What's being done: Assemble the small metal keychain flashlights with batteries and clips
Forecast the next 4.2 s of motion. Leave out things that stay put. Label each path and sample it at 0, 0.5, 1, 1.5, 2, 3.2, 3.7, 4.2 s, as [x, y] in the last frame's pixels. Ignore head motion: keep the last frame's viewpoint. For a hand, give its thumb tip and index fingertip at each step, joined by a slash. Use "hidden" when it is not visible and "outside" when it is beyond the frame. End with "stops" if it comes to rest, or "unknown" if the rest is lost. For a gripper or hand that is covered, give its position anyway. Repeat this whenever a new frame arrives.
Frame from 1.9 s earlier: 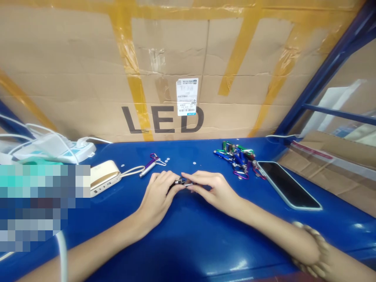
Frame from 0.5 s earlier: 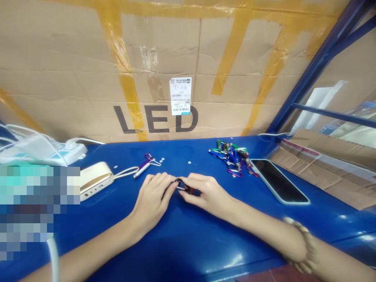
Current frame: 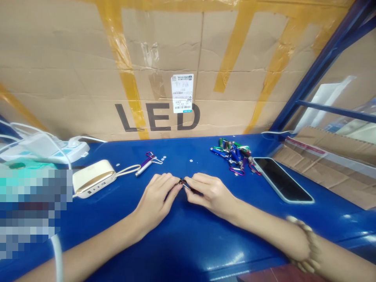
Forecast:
black keychain flashlight body: [180, 182] [175, 182] [172, 182] [172, 178] [175, 183] [183, 186] [162, 178] [169, 183]
black carabiner clip with end cap: [188, 186] [184, 181] [201, 168] [197, 169] [197, 169] [197, 169] [199, 170] [184, 185]
small silver button battery stack: hidden [183, 188] [183, 188] [181, 193] [184, 183] [186, 184] [162, 169] [170, 177]
left hand: [179, 184]/[181, 187] [179, 183]/[181, 181] [176, 178]/[178, 173] [175, 177]/[178, 178] [176, 184]/[181, 180] [181, 190]/[191, 180] [175, 176]/[168, 177] [179, 180]/[175, 185]
right hand: [186, 188]/[185, 190] [188, 183]/[184, 181] [201, 169]/[201, 169] [182, 197]/[180, 198] [190, 181]/[185, 186] [185, 185]/[190, 197] [195, 173]/[195, 170] [183, 189]/[179, 181]

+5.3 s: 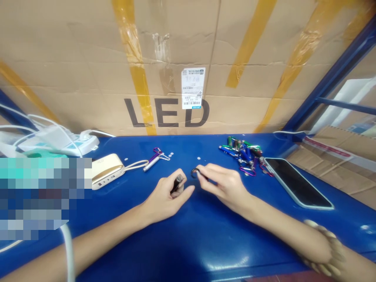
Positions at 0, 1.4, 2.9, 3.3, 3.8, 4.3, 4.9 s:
black keychain flashlight body: [176, 184] [188, 177] [194, 185] [195, 181] [195, 184] [195, 181] [193, 184]
black carabiner clip with end cap: [197, 173] [204, 178] [207, 183] [209, 181] [209, 183] [209, 181] [208, 184]
left hand: [192, 186]/[180, 190] [180, 173]/[178, 170] [171, 168]/[181, 164] [173, 168]/[182, 165] [173, 169]/[183, 165] stops
right hand: [197, 178]/[192, 179] [195, 179]/[184, 173] [190, 185]/[180, 181] [190, 184]/[184, 183] [190, 188]/[183, 183] [191, 186]/[182, 179] [189, 189]/[181, 183]

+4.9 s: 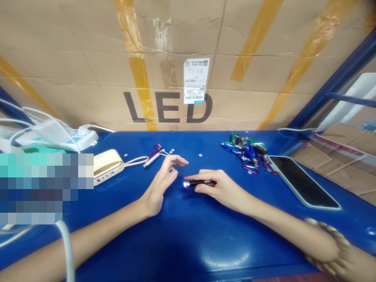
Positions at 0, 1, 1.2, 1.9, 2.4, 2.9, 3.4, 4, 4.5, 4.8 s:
black keychain flashlight body: [195, 183] [195, 182] [196, 180] [185, 179] [168, 165] [161, 165] [153, 164] stops
black carabiner clip with end cap: [211, 183] [211, 183] [211, 181] [194, 181] [181, 160] [174, 158] stops
blue keychain flashlight: [230, 146] [230, 146] [230, 146] [230, 146] [230, 146] [220, 154] [193, 172] [194, 181] [199, 182] [201, 181]
left hand: [176, 168]/[185, 165] [178, 168]/[188, 166] [178, 169]/[188, 167] [191, 175]/[191, 167] [172, 166]/[168, 166] [163, 161]/[169, 162] [189, 173]/[188, 176] [183, 176]/[186, 161] [192, 188]/[200, 169] [191, 183]/[199, 166]
right hand: [190, 187]/[182, 181] [191, 185]/[182, 180] [192, 183]/[182, 178] [195, 177]/[183, 165] [220, 157]/[216, 150] [224, 155]/[221, 154] [198, 176]/[188, 170] [195, 183]/[185, 173] [195, 190]/[188, 178] [195, 188]/[190, 178]

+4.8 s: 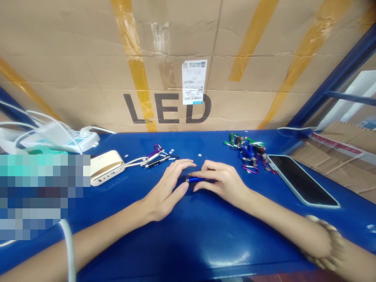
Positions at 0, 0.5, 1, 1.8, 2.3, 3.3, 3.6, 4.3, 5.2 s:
blue keychain flashlight: [196, 179] [196, 177] [197, 174] [196, 175] [198, 177] [193, 183] [191, 191] [213, 216] outside
left hand: [190, 182]/[197, 166] [186, 175]/[195, 164] [187, 183]/[197, 168] [187, 179]/[196, 167] [187, 178]/[196, 168] [188, 177]/[195, 168] [189, 178]/[195, 174] [180, 151]/[194, 164] [184, 183]/[215, 184]
right hand: [194, 187]/[188, 177] [193, 181]/[188, 174] [195, 177]/[190, 172] [193, 179]/[189, 174] [192, 182]/[191, 178] [191, 178]/[189, 175] [189, 180]/[187, 175] [196, 180]/[193, 175] [196, 200]/[187, 189]

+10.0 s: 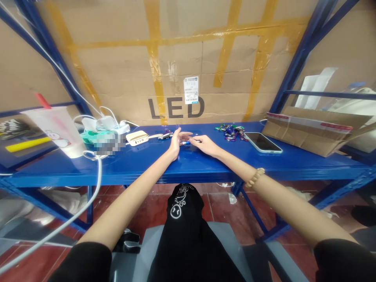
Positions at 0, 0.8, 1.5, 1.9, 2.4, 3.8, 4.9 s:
blue keychain flashlight: [190, 143] [191, 143] [189, 143] [189, 144] [189, 144] [188, 144] [174, 137]
left hand: [180, 127]/[194, 134] [180, 127]/[194, 135] [179, 127]/[194, 135] [179, 127]/[193, 135] [179, 127]/[194, 135] [180, 127]/[193, 135] [178, 130]/[178, 131]
right hand: [188, 140]/[186, 145] [188, 141]/[185, 144] [188, 144]/[184, 144] [188, 143]/[186, 147] [187, 141]/[188, 148] [188, 143]/[185, 146] [211, 138]/[215, 133]

